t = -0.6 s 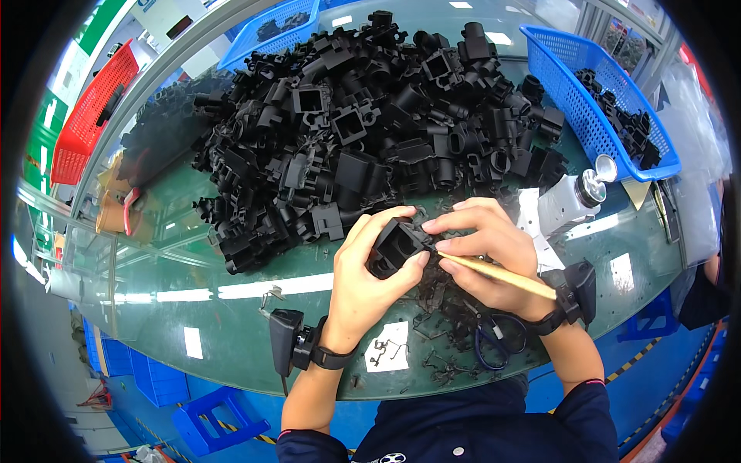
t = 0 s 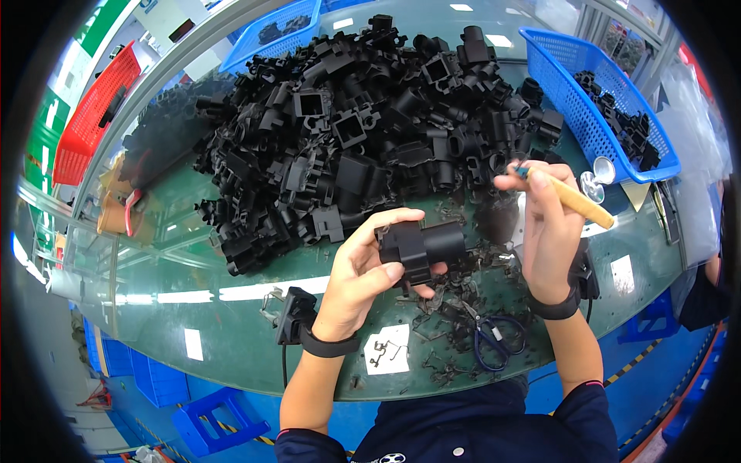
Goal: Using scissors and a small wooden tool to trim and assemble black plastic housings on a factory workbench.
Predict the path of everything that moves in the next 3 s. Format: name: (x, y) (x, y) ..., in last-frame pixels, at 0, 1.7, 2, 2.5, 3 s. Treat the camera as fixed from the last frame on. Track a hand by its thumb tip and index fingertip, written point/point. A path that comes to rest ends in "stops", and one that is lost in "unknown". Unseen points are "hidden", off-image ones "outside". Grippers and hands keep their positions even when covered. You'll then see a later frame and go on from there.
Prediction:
black plastic housing: (421, 248) (395, 239) (395, 240) (403, 239) (418, 257)
wooden-handled trimming knife: (565, 194) (499, 285) (497, 283) (541, 210) (489, 291)
left hand: (412, 269)/(421, 214) (385, 247)/(388, 218) (386, 245)/(391, 216) (388, 238)/(400, 218) (430, 266)/(413, 224)
right hand: (538, 177)/(533, 173) (453, 256)/(458, 247) (453, 256)/(458, 245) (500, 198)/(502, 194) (439, 277)/(442, 264)

